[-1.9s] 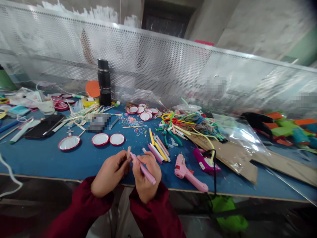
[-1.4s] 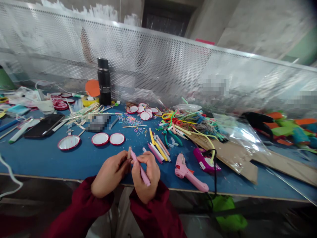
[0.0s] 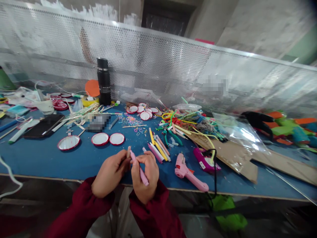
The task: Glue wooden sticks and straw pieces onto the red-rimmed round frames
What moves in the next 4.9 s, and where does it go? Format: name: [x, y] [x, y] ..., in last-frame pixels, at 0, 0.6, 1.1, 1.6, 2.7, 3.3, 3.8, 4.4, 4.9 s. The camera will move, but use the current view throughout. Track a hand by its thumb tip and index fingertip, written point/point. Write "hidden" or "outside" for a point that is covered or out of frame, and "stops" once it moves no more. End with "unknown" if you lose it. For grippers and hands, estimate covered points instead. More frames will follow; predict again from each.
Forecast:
left hand: [131, 158]/[129, 163] [130, 158]/[129, 164] [131, 158]/[129, 164] [130, 158]/[129, 163] [130, 158]/[130, 163] [131, 158]/[129, 163] [131, 158]/[131, 164] [133, 158]/[134, 163] [134, 160]/[137, 162]

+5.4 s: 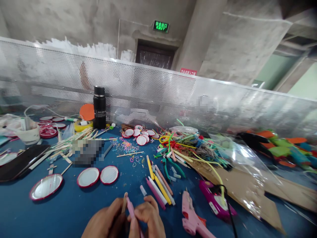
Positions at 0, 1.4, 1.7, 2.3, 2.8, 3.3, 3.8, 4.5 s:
flat wooden craft stick: [124, 204] [123, 198] [123, 192] [121, 189] stops
pink marker pen: [135, 220] [136, 224] [137, 204] [140, 199] [135, 204] stops
left hand: [127, 212]/[133, 210] [125, 207]/[129, 204] [128, 198]/[127, 201] [127, 195]/[125, 198] [126, 196]/[123, 204] stops
right hand: [139, 212]/[135, 222] [134, 212]/[131, 217] [131, 196]/[131, 201] [133, 194]/[133, 188] [130, 197]/[130, 203] stops

